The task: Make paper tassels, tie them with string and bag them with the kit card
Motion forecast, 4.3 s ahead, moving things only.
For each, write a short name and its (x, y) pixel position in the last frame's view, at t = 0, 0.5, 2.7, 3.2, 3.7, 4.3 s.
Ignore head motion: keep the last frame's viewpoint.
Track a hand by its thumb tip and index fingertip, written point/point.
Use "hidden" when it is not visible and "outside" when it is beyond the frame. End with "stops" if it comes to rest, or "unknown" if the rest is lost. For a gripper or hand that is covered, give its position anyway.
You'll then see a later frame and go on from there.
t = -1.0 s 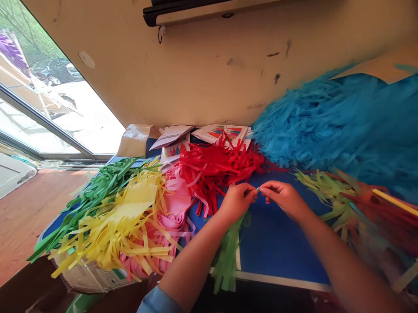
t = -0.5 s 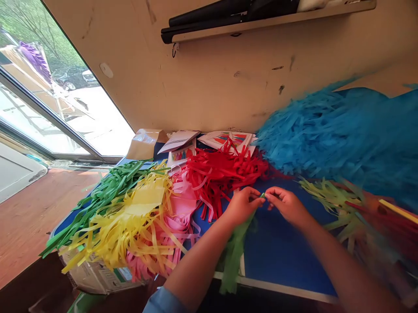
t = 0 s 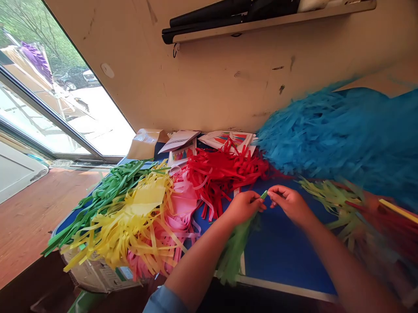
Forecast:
left hand: (264, 200)/(263, 206) (263, 201)/(263, 206) (294, 163)/(294, 160) unknown

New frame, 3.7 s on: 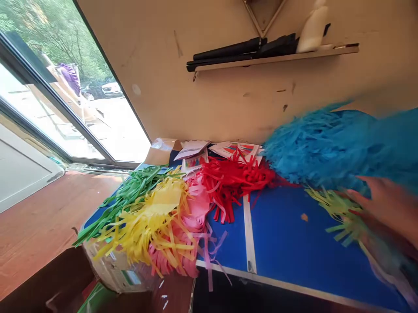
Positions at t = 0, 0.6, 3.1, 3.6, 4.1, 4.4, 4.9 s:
yellow paper tassel: hidden hidden (382, 271) (357, 255) (330, 262) (313, 254) (313, 254)
red paper tassel: hidden hidden hidden hidden (361, 238) (332, 225) (332, 225)
pale pink paper tassel: hidden hidden (378, 224) (347, 214) (307, 215) (285, 217) (301, 211)
pale green paper tassel: (336, 209) (336, 209) (314, 198) (314, 201) (317, 192) hidden hidden
left hand: outside/(229, 273) (245, 265)/(243, 267) unknown
right hand: (341, 189)/(348, 183) (321, 243)/(320, 240) (328, 222)/(317, 206) (317, 261)/(304, 247) (410, 284)/(403, 272) (414, 294)/(411, 283) (330, 219)/(329, 217)

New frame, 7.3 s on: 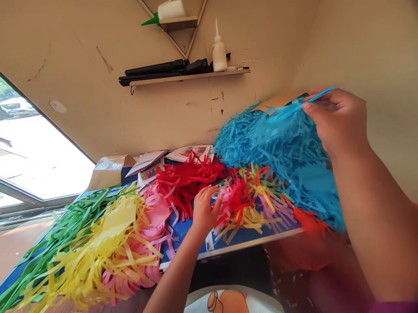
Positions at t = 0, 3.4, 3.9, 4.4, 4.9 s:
blue paper tassel: (284, 120) (216, 281) (206, 276) (223, 263) (230, 272)
orange paper tassel: (312, 228) (322, 215) (281, 231) (231, 251) (235, 258)
left hand: (219, 196)/(220, 190) (230, 248)/(222, 258) (203, 248)/(217, 268) (224, 257)/(232, 243) (238, 266)/(243, 257)
right hand: (307, 101)/(304, 98) (319, 174)/(313, 172) unknown

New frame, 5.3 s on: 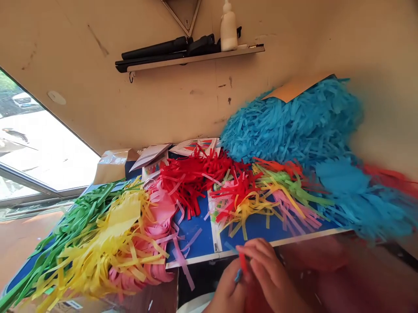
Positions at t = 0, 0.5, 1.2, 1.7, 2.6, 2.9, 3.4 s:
light green paper tassel: (287, 184) (266, 178) (327, 155) (279, 180) hidden hidden (233, 280)
blue paper tassel: (238, 276) (218, 275) (216, 279) (207, 279) outside outside (217, 275)
orange paper tassel: (247, 274) (233, 296) (231, 305) (228, 302) outside outside (224, 257)
yellow paper tassel: (282, 195) (285, 184) (291, 163) (265, 181) (260, 171) (257, 165) (257, 165)
left hand: (248, 271)/(255, 262) (232, 263)/(237, 278) (231, 265)/(233, 279) (221, 264)/(223, 278) outside outside (229, 259)/(235, 263)
right hand: (253, 260)/(238, 248) (268, 175)/(270, 174) (320, 134)/(316, 129) (297, 185)/(294, 181) unknown

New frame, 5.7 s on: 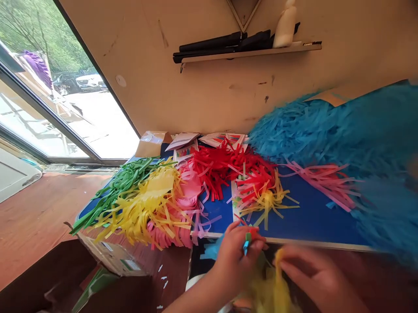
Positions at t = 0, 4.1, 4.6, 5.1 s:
light green paper tassel: (247, 252) (225, 241) (233, 241) (239, 251)
blue paper tassel: (238, 250) (221, 242) (229, 243) (234, 251)
orange paper tassel: hidden (226, 230) (235, 229) (241, 238)
yellow paper tassel: (274, 287) (235, 269) (242, 266) (232, 264)
pink paper tassel: (323, 183) hidden (270, 270) (272, 276)
left hand: (260, 241)/(267, 246) (236, 235)/(231, 250) (250, 239)/(244, 245) (257, 251)/(253, 251)

